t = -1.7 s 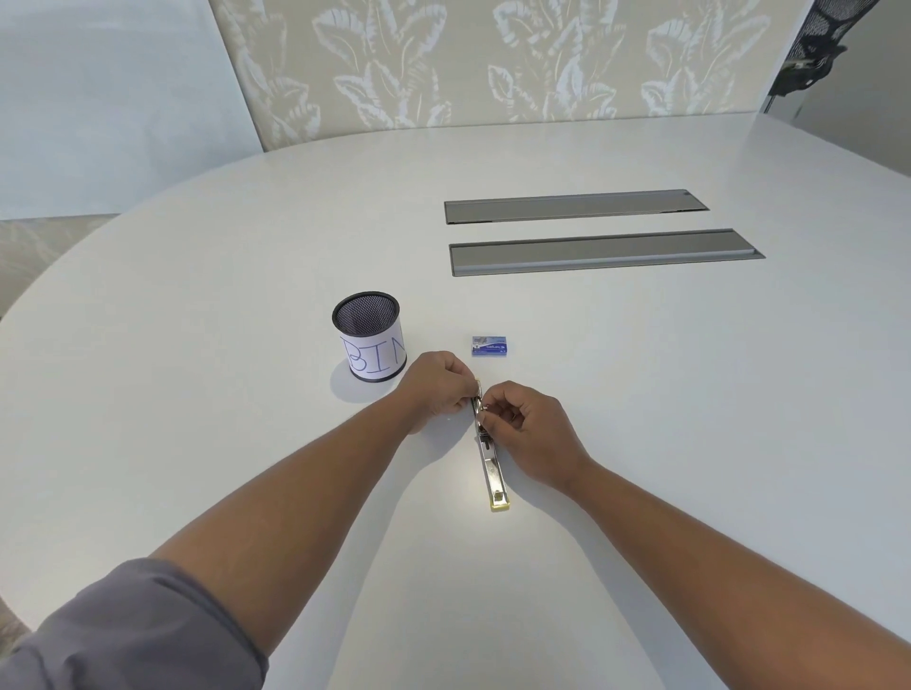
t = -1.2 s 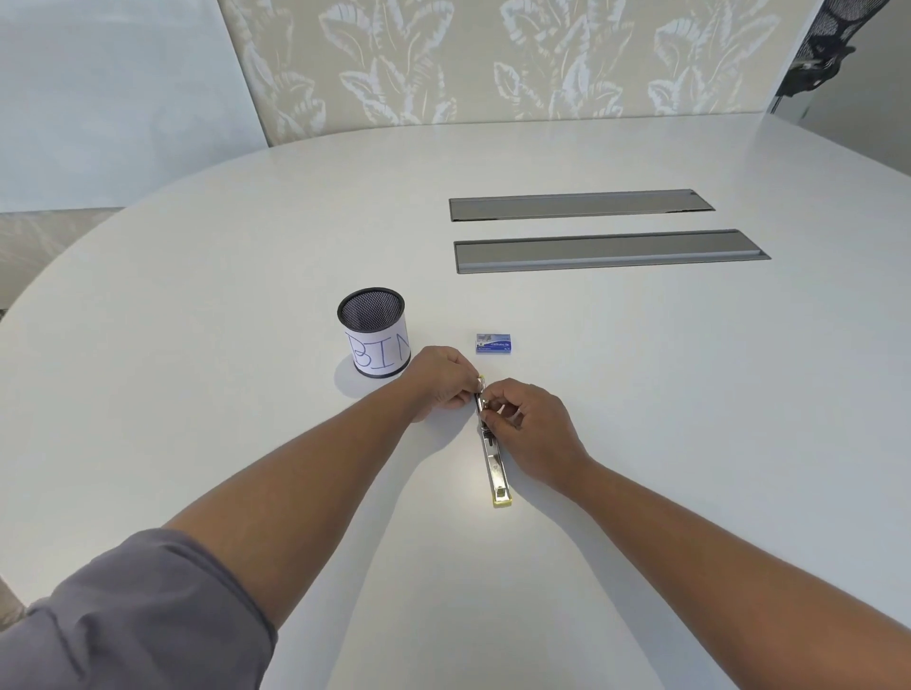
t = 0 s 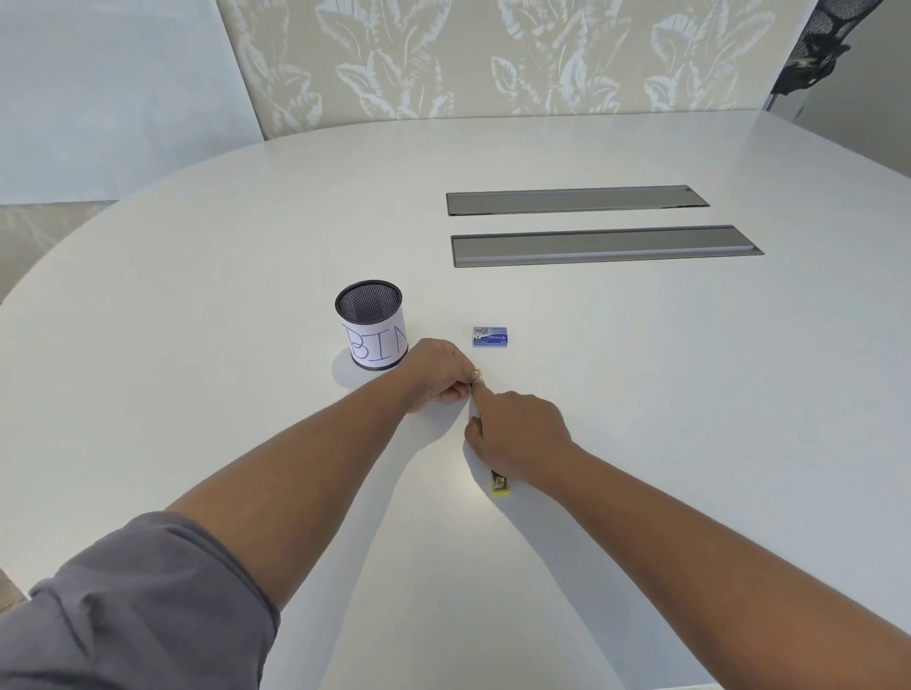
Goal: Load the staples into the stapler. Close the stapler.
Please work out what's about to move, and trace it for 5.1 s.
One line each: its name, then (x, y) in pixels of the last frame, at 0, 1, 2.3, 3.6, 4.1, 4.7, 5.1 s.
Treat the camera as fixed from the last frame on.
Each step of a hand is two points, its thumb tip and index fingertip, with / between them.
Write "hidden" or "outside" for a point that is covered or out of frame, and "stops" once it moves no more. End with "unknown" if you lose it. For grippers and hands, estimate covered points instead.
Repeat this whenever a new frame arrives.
metal stapler with yellow tips: (477, 413) (487, 420) (474, 381) (484, 397) (486, 405) stops
left hand: (472, 384)/(471, 377) (477, 389)/(472, 377) (461, 364)/(462, 351) (485, 403)/(496, 388) (492, 408)/(500, 403) (497, 397)/(501, 394) (496, 394)/(503, 390)
right hand: (478, 411)/(479, 380) (482, 425)/(486, 411) (478, 396)/(479, 391) (477, 344)/(456, 365) (473, 355)/(479, 376) (478, 358)/(474, 378) (482, 362)/(484, 377)

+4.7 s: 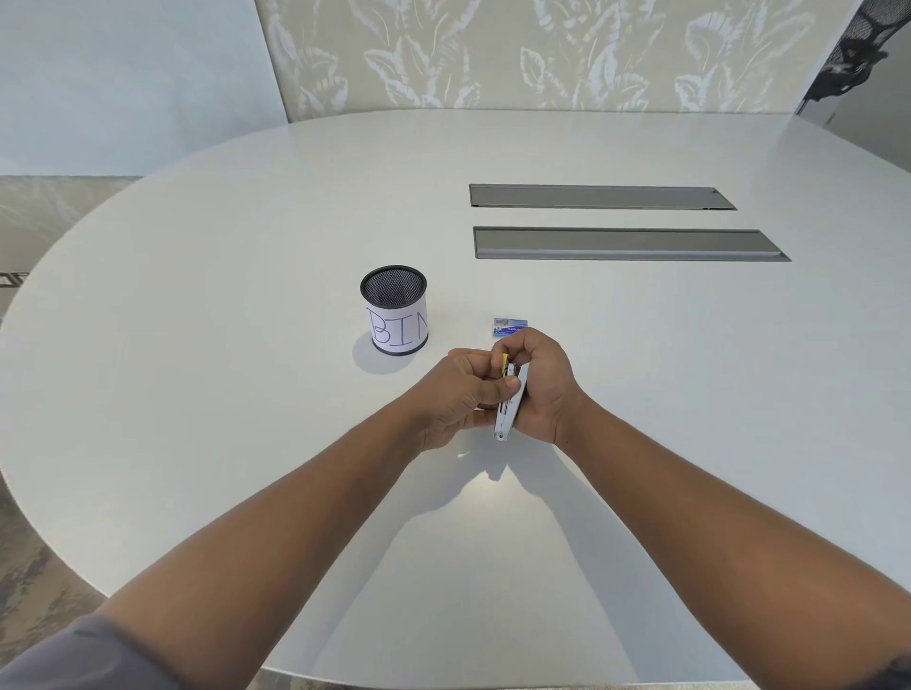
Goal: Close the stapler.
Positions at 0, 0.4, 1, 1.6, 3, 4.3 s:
metal stapler with yellow tips: (508, 398) (511, 397) (511, 398) (505, 373) (499, 373) (501, 386)
left hand: (519, 387)/(524, 384) (518, 385)/(525, 381) (521, 386)/(523, 385) (508, 361)/(511, 357) (479, 391)/(481, 350) (473, 407)/(470, 362)
right hand: (501, 347)/(498, 367) (506, 352)/(507, 366) (507, 352)/(511, 369) (524, 326)/(486, 349) (504, 388)/(493, 362) (515, 396)/(509, 381)

